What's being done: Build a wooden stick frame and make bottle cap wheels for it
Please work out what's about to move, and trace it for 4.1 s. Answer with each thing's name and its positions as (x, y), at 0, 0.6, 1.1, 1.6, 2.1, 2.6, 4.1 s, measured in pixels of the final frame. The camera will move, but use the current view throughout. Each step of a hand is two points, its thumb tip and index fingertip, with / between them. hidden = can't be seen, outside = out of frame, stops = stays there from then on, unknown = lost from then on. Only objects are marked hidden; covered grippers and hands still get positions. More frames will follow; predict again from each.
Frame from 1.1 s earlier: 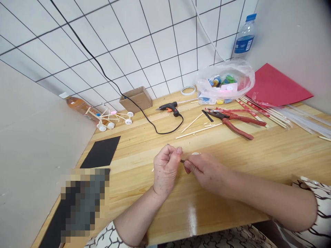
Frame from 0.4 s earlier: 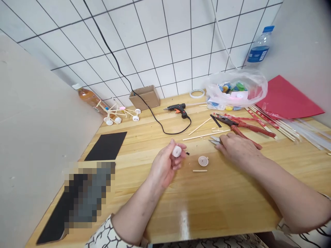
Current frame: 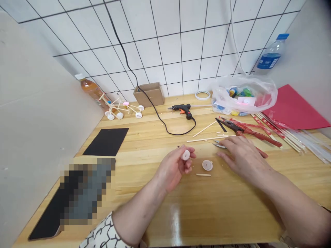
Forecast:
grey thread snips: (222, 145) (233, 148) stops
white bottle cap: (186, 155) (186, 151) (189, 151) (199, 157) (200, 159) (201, 160) (206, 172)
short wooden stick: (204, 175) (204, 175) (205, 162) (204, 161) (205, 163) (205, 165) (204, 173)
left hand: (185, 145)/(194, 150) (183, 147)/(194, 146) (190, 148)/(195, 144) (202, 157)/(203, 153) (202, 157)/(205, 156) (202, 158)/(206, 158) (212, 181)/(212, 170)
right hand: (218, 152)/(219, 147) (203, 175)/(202, 178) (210, 164)/(208, 169) (212, 165)/(203, 163) (214, 168)/(205, 170) (214, 170)/(206, 171) (217, 178)/(202, 177)

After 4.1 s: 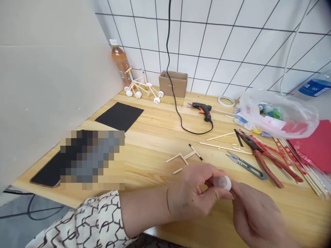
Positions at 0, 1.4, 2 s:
white bottle cap: (224, 183) (226, 182) (226, 170)
short wooden stick: (221, 183) (220, 181) (221, 168)
left hand: (231, 195)/(231, 182) (232, 193)/(230, 178) (225, 178)/(223, 164)
right hand: (235, 193)/(218, 186) (232, 188)/(220, 179) (233, 176)/(226, 174)

